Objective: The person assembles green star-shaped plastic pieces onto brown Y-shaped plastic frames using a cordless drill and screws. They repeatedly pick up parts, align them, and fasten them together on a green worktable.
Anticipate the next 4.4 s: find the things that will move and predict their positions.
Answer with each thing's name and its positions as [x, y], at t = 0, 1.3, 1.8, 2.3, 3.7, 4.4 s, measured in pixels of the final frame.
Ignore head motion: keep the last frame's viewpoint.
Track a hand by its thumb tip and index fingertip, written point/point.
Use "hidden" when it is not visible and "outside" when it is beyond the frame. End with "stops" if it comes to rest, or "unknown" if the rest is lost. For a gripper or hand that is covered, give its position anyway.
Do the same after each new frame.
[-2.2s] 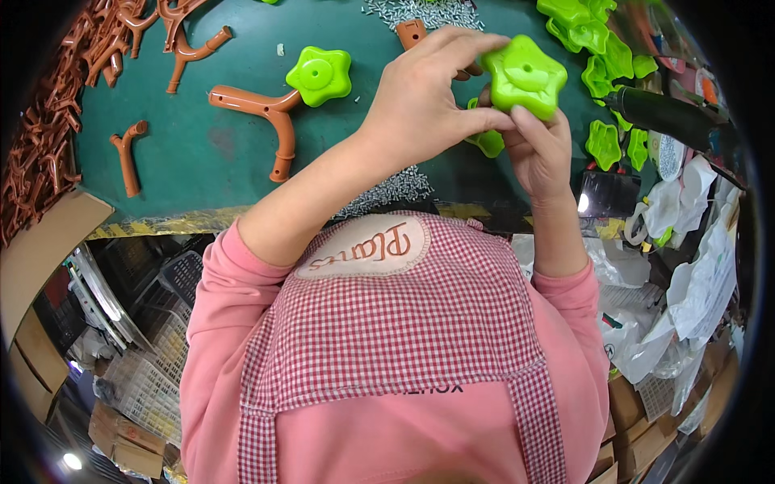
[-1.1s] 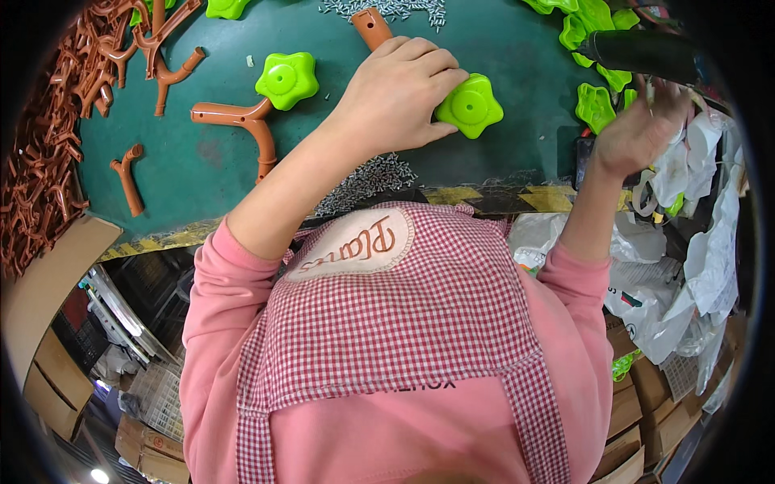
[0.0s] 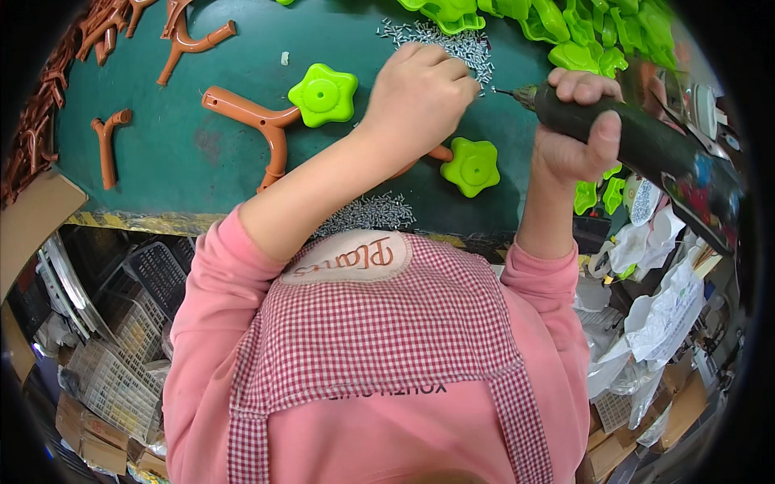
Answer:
black electric screwdriver: [636, 143] [593, 297] [561, 276] [610, 155] [265, 142] [352, 119]
brown Y-shaped frame with green star: [443, 154] [412, 109] [420, 110] [431, 139] stops
left hand: [464, 106]/[465, 88] [469, 185]/[480, 137] [473, 190]/[483, 143] [448, 152]/[450, 113] [370, 112]/[337, 53] [356, 125]/[331, 69]
right hand: [612, 128]/[610, 77] [533, 267]/[596, 187] [490, 245]/[567, 185] [566, 141]/[609, 78] [358, 142]/outside [390, 150]/outside

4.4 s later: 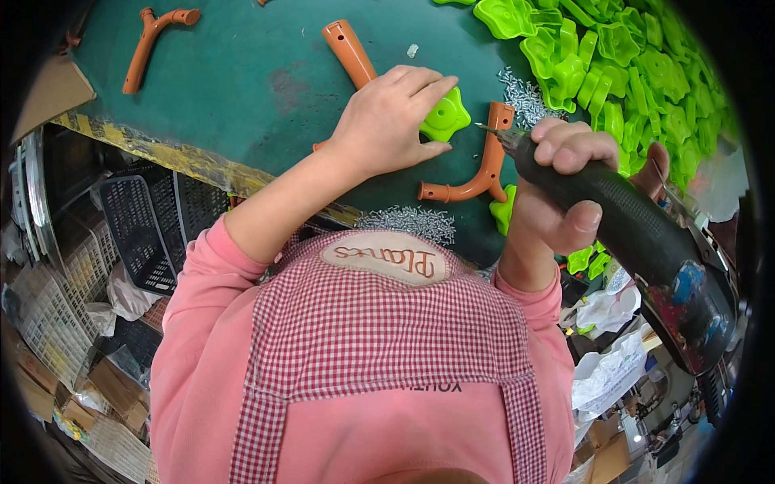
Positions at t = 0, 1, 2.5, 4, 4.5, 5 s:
black electric screwdriver: [630, 230] [583, 136] [588, 282] [529, 272] [615, 248] [593, 259]
brown Y-shaped frame with green star: [367, 80] [373, 75] [365, 111] [436, 103] [403, 113] [421, 115]
left hand: [440, 140]/[451, 84] [449, 137]/[455, 81] [428, 183]/[429, 175] [437, 149]/[445, 121] [457, 171]/[459, 162] [431, 180]/[431, 171]
right hand: [595, 230]/[662, 137] [476, 135]/[534, 13] [539, 314]/[617, 169] [452, 241]/[534, 156] [603, 276]/[649, 179] [560, 306]/[632, 154]

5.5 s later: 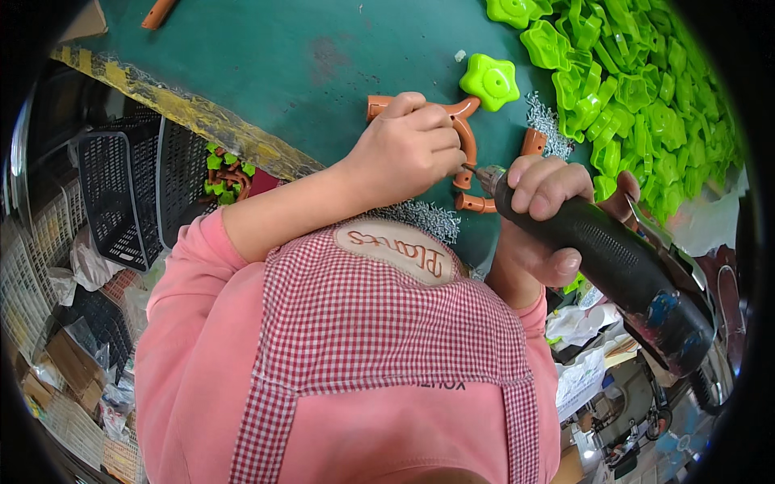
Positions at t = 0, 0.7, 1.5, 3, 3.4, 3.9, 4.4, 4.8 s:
black electric screwdriver: [612, 257] [598, 164] [595, 281] [577, 238] [524, 219] [564, 212] [602, 318] [602, 332]
brown Y-shaped frame with green star: [455, 115] [453, 121] [464, 135] [464, 135] [428, 129] [467, 134] stops
left hand: [446, 169]/[454, 158] [438, 135]/[445, 117] [426, 212]/[427, 198] [417, 170]/[419, 146] [414, 141]/[413, 125] [406, 143]/[413, 125] [471, 222]/[481, 215] [484, 229]/[493, 223]
right hand: [573, 292]/[645, 167] [524, 151]/[588, 60] [555, 304]/[611, 193] [528, 287]/[560, 140] [421, 202]/[463, 107] [506, 206]/[558, 135] [570, 334]/[619, 253] [577, 352]/[631, 281]

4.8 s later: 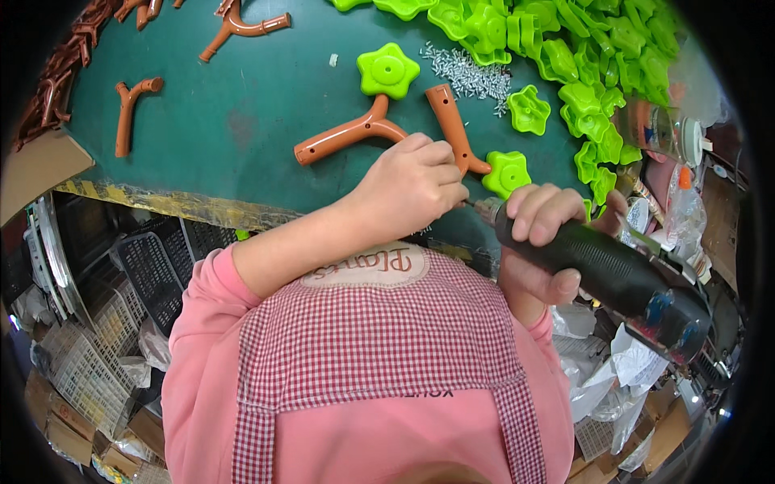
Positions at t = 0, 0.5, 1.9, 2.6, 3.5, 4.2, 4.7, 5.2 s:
black electric screwdriver: [605, 269] [624, 275] [620, 318] [617, 330] [613, 321] [594, 287] [603, 269] [570, 187]
left hand: [450, 203]/[453, 193] [447, 201]/[471, 177] [438, 141]/[453, 120] [501, 247]/[512, 237] [459, 234]/[477, 224] [440, 214]/[444, 201] [456, 184]/[462, 174] [451, 146]/[454, 138]
right hand: [574, 310]/[625, 180] [578, 293]/[621, 182] [584, 281]/[619, 250] [589, 317]/[622, 259] [588, 313]/[619, 245] [565, 313]/[610, 193] [563, 279]/[617, 176] [511, 193]/[564, 118]

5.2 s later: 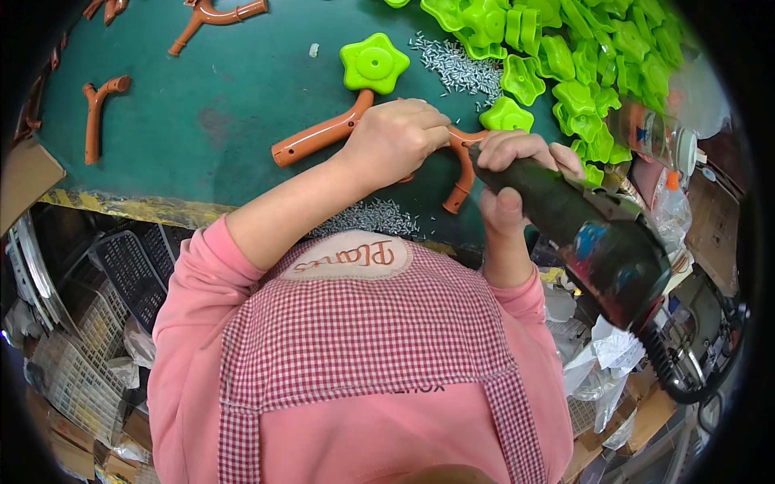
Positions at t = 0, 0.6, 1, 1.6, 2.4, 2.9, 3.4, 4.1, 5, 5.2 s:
black electric screwdriver: [575, 230] [597, 200] [537, 179] [635, 237] [640, 209] stops
brown Y-shaped frame with green star: [460, 139] [449, 135] [430, 125] [482, 146] [480, 64] [518, 118] [516, 97] [256, 102] [124, 228] [183, 262]
brown Y-shaped frame with green star: [349, 123] [349, 123] [349, 123] [349, 123] [349, 123] [349, 123] [349, 123] [349, 123] [115, 279] [185, 285]
left hand: [437, 143]/[440, 135] [430, 141]/[435, 120] [411, 125]/[419, 111] [419, 147]/[441, 137] [386, 140]/[399, 100] [422, 120]/[459, 62] [449, 141]/[443, 49] [289, 153]/[284, 127] [161, 232]/[147, 237] [189, 260]/[178, 272]
right hand: [504, 207]/[563, 127] [554, 226]/[592, 95] [441, 184]/[458, 96] [611, 207]/[615, 194] [506, 116]/[571, 69] [501, 139]/[561, 99] [538, 135]/[591, 89] outside outside outside

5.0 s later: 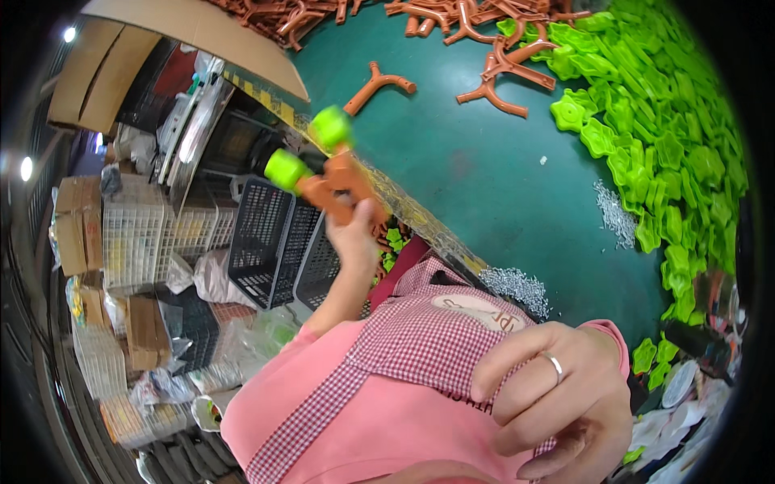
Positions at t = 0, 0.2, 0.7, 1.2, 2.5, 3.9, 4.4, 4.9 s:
brown Y-shaped frame with green star: [345, 172] [333, 245] hidden hidden hidden hidden hidden hidden
brown Y-shaped frame with green star: [315, 190] [324, 258] hidden hidden hidden hidden hidden hidden
brown Y-shaped plastic frame: [375, 83] [375, 83] [381, 78] [489, 188] [523, 198] [520, 201] [517, 199] [526, 207]
hollow green star half: hidden hidden hidden hidden hidden [684, 219] [563, 240] [559, 233]
left hand: [369, 199]/[351, 195] [340, 247]/[320, 250] [388, 95]/[384, 80] [504, 207]/[507, 187] [522, 221]/[528, 210] [524, 218]/[527, 207] [525, 222]/[531, 211] [532, 235]/[540, 224]
right hand: [509, 479]/[508, 480] [525, 479]/[526, 483] [565, 235]/[566, 224] [586, 156]/[590, 153] [646, 169]/[651, 162] [673, 230]/[677, 227] [554, 264]/[562, 248] [557, 258]/[558, 249]

